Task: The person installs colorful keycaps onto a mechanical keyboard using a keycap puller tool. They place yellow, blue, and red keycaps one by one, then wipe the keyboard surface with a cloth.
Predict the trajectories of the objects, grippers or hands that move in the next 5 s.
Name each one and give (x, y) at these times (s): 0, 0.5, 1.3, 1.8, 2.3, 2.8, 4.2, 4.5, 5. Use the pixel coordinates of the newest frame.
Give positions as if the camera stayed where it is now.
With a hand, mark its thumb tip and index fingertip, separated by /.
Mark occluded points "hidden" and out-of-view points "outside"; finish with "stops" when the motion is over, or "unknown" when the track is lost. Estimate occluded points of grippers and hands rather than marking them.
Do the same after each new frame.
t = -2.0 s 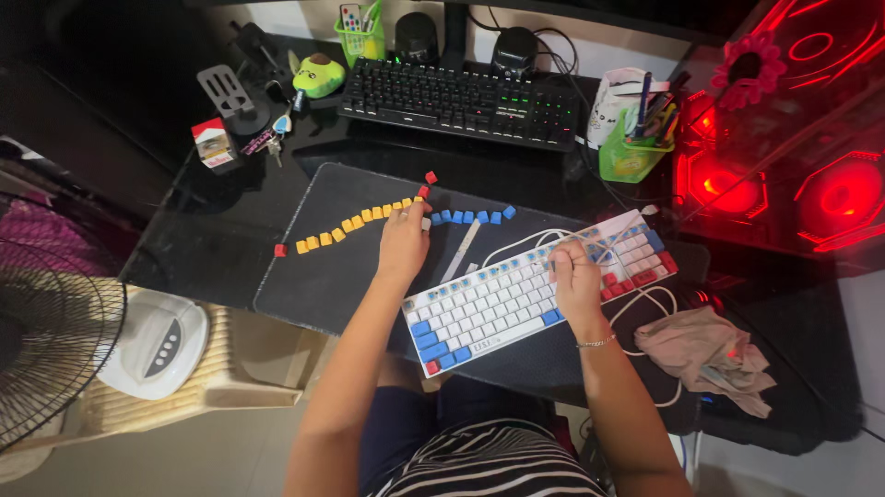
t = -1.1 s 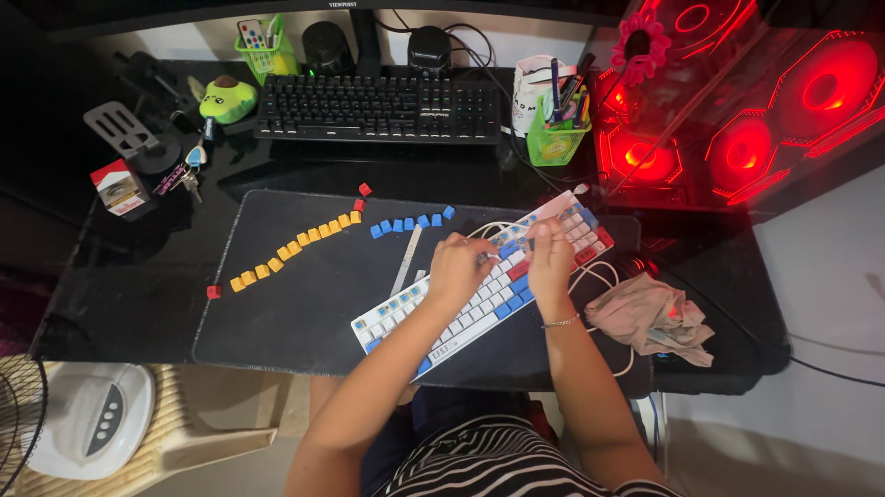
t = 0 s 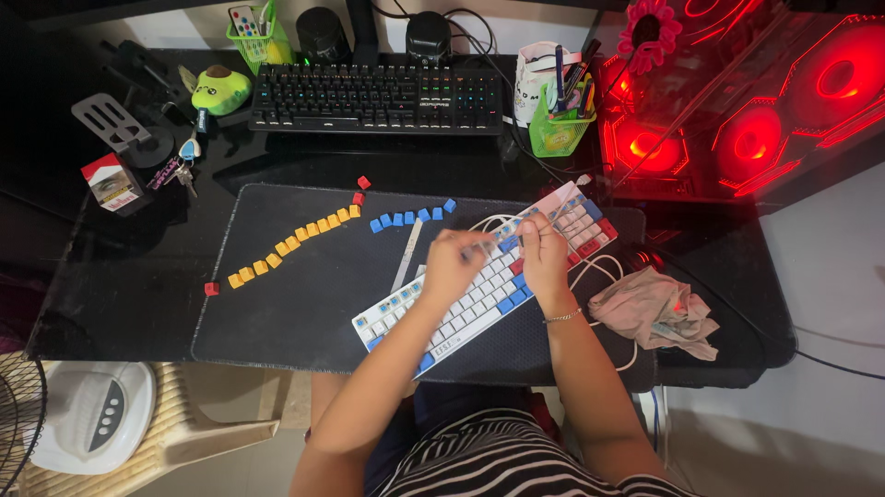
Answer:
white mechanical keyboard: (485, 277) (486, 282) (487, 281) (485, 284) (469, 306) stops
wire keycap puller: (548, 226) (543, 227) (539, 231) (540, 232) (461, 265) (407, 286) (393, 302) (394, 303) (380, 301)
red keycap: (212, 289) (212, 289) (212, 289) (212, 289) (212, 289) (223, 294) (364, 332) stops
left hand: (479, 251)/(490, 236) (451, 258)/(460, 242) (486, 276)/(497, 250) (487, 286)/(493, 256) (241, 307)/(229, 288) (216, 304)/(216, 290) (364, 341)/(359, 325) (364, 347)/(364, 336) (364, 349)/(364, 340)
right hand: (526, 222)/(517, 234) (526, 223)/(518, 236) (508, 228)/(506, 235) (515, 234)/(511, 239) (443, 261)/(440, 268) (394, 285)/(394, 291) (376, 303)/(378, 307) (377, 305)/(377, 308) (361, 304)/(369, 304)

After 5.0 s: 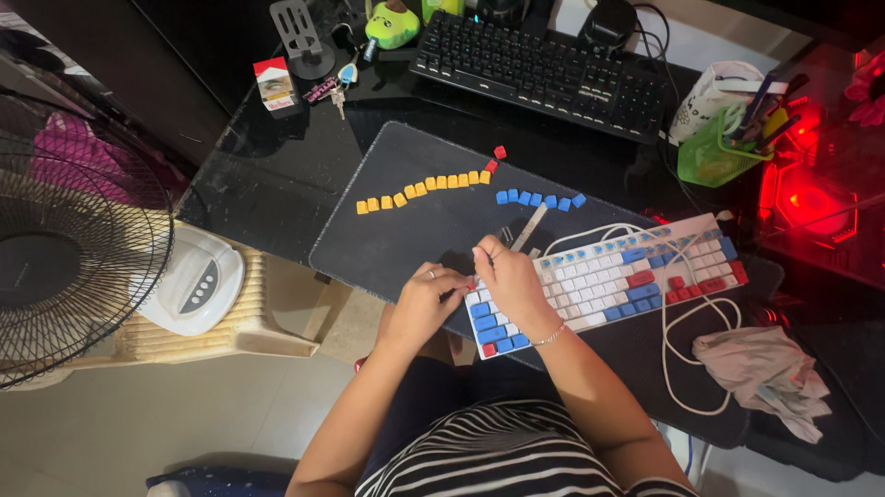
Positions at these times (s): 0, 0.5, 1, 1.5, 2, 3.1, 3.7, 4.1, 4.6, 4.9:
wire keycap puller: (492, 254) (478, 252) (490, 274) (523, 252) (503, 241) (534, 221) (496, 216) (503, 212) (498, 222) (502, 225)
red keycap: (470, 283) (470, 287) (466, 278) (462, 268) (458, 259) stops
yellow keycap: (361, 207) (361, 207) (361, 207) (361, 207) (361, 207) (484, 254) (486, 258) stops
left hand: (465, 292)/(468, 284) (465, 293)/(467, 285) (464, 303)/(468, 287) (494, 346)/(477, 266) (447, 290)/(424, 228) (481, 259)/(483, 253) (473, 264)/(483, 254) (468, 268)/(485, 256) (466, 266)/(482, 251) (469, 268)/(481, 258)
right hand: (475, 250)/(480, 253) (461, 255)/(471, 258) (469, 268)/(478, 269) (507, 244)/(507, 250) (484, 233)/(486, 234) (518, 216)/(516, 223) (477, 219)/(486, 221) (483, 216)/(488, 221) (477, 227)/(488, 229) (481, 226)/(491, 229)

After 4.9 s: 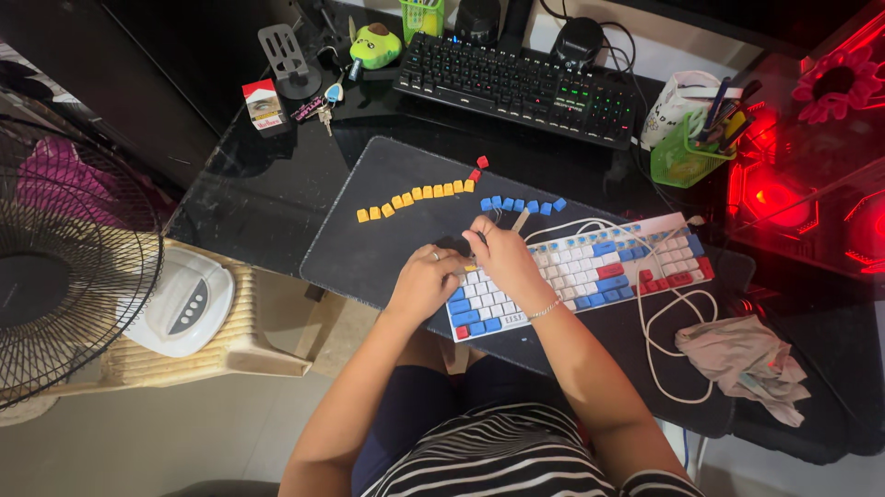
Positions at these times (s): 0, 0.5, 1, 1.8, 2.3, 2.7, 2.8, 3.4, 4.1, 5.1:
wire keycap puller: (485, 232) (480, 230) (498, 238) (484, 256) (512, 228) (473, 236) (463, 236) (528, 229) (506, 232) (508, 242)
yellow keycap: (362, 215) (362, 215) (362, 215) (362, 215) (362, 215) (401, 229) (411, 233) (473, 255) (484, 263) (479, 263)
left hand: (454, 275)/(466, 265) (453, 281)/(470, 264) (455, 281)/(470, 266) (457, 286)/(466, 269) (448, 278)/(456, 256) (355, 221)/(354, 202) (360, 217)/(358, 195) (472, 261)/(471, 251) (483, 270)/(485, 259) (452, 273)/(462, 255)
right hand: (465, 233)/(475, 236) (462, 232)/(470, 234) (477, 238)/(480, 244) (466, 254)/(477, 257) (494, 220)/(497, 228) (453, 230)/(456, 237) (442, 231)/(447, 238) (509, 220)/(510, 228) (487, 231)/(493, 239) (489, 235)/(491, 242)

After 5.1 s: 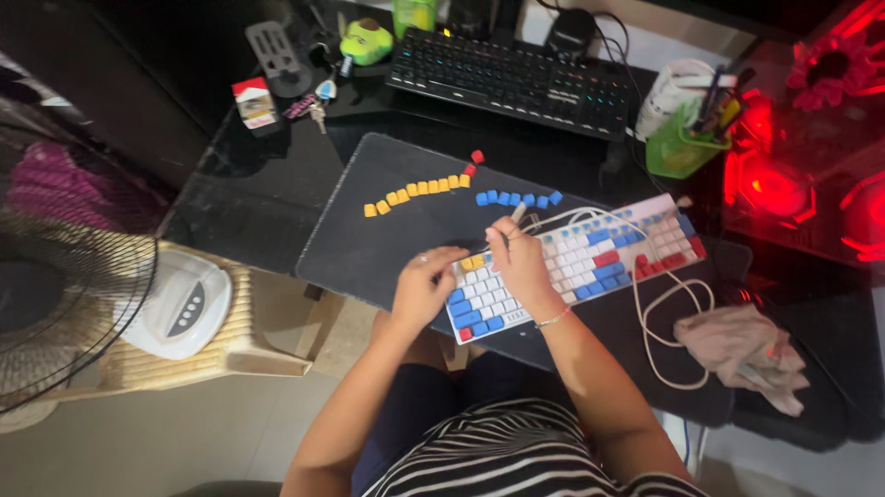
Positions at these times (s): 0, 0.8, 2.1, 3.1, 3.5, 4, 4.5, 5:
wire keycap puller: (506, 237) (526, 218) (508, 246) (520, 225) (543, 222) (521, 225) (509, 223) (530, 237)
yellow keycap: (369, 210) (436, 228) (489, 254) stops
yellow keycap: (383, 207) (383, 207) (383, 207) (382, 208) (499, 247) (502, 258) (508, 261) (503, 251)
left hand: (450, 269)/(460, 251) (434, 235)/(429, 219) (493, 277)/(492, 261) (389, 213)/(383, 202) (501, 255)/(497, 243) (500, 260)/(503, 251) (492, 264)/(505, 256) (483, 254)/(493, 245)
right hand: (487, 231)/(489, 238) (506, 210)/(506, 219) (493, 242)/(500, 243) (500, 220)/(503, 227) (523, 216)/(525, 221) (504, 224)/(512, 226) (494, 227)/(506, 230) (515, 229)/(516, 231)

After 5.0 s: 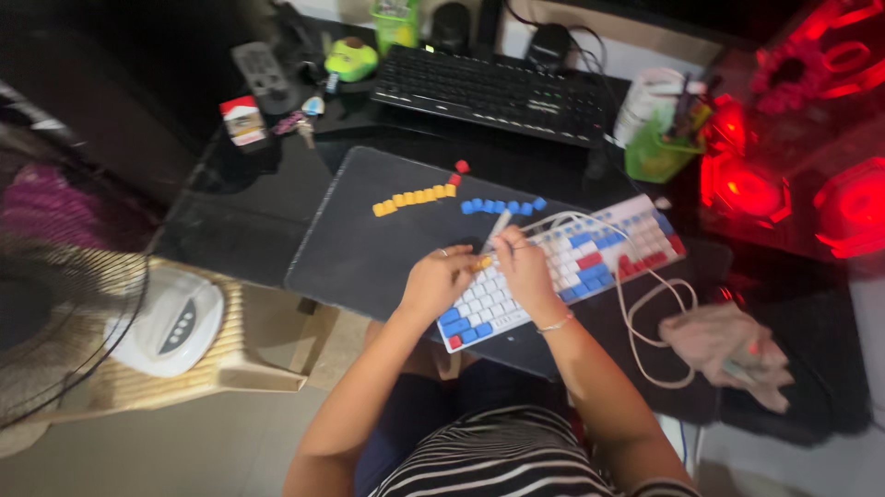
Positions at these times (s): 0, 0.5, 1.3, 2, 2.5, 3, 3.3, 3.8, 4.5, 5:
wire keycap puller: (510, 247) (497, 220) (536, 236) (512, 220) (507, 228) (514, 247) (520, 236) (501, 231) (561, 234) (548, 232)
yellow keycap: (379, 210) (380, 207) (501, 259) (501, 263) (501, 265) (493, 255) (504, 257) stops
yellow keycap: (389, 206) (389, 206) (389, 206) (389, 206) (389, 206) (389, 206) (392, 211) (389, 209) (514, 249) (516, 254)
left hand: (465, 266)/(474, 257) (383, 216)/(378, 196) (498, 265)/(495, 259) (494, 269)/(502, 262) (484, 268)/(497, 263) (477, 270)/(486, 264) (397, 216)/(393, 206) (393, 211)/(387, 205) (511, 258)/(510, 252) (509, 257)/(516, 249)
right hand: (495, 240)/(497, 242) (480, 217)/(479, 222) (521, 225)/(527, 232) (496, 223)/(501, 220) (490, 232)/(498, 236) (500, 243)/(504, 242) (504, 228)/(504, 230) (483, 227)/(486, 230) (544, 226)/(546, 231) (533, 224)/(535, 232)

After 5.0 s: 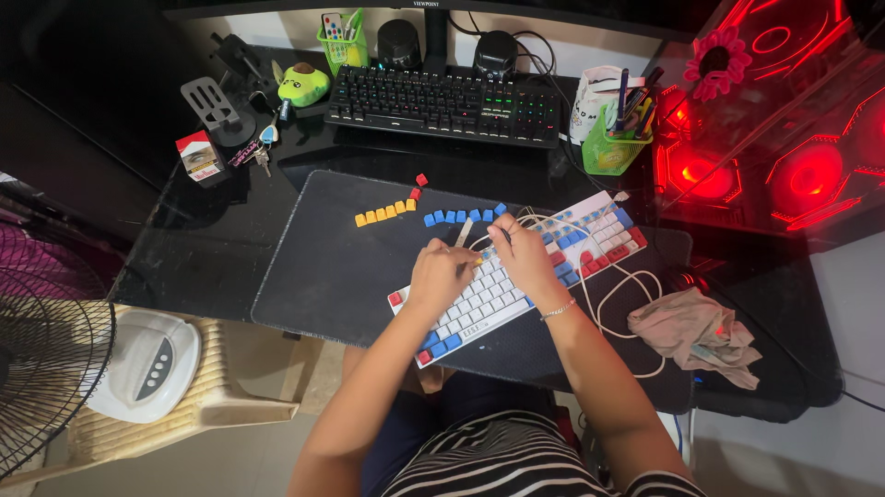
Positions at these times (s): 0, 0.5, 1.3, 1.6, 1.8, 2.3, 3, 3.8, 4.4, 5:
wire keycap puller: (506, 235) (484, 229) (511, 238) (512, 236) (524, 235) (520, 232) (488, 224) (502, 254) (504, 238) (527, 227)
yellow keycap: (359, 220) (359, 220) (363, 218) (364, 218) (373, 221) (484, 256) stops
yellow keycap: (371, 217) (371, 217) (371, 217) (371, 217) (371, 217) (371, 217) (371, 217) (371, 217) (376, 221) (470, 249)
left hand: (472, 264)/(478, 256) (466, 281)/(478, 266) (383, 230)/(383, 221) (364, 219)/(362, 205) (386, 223)/(379, 211) (489, 260)/(487, 250) (478, 264)/(484, 256) (480, 271)/(484, 258) (382, 233)/(373, 204) (470, 253)/(469, 244)
right hand: (490, 229)/(494, 237) (467, 235)/(471, 236) (492, 232)/(496, 237) (493, 231)/(498, 237) (505, 230)/(507, 235) (501, 226)/(504, 231) (473, 228)/(480, 226) (486, 247)/(489, 244) (486, 232)/(488, 233) (508, 218)/(509, 225)

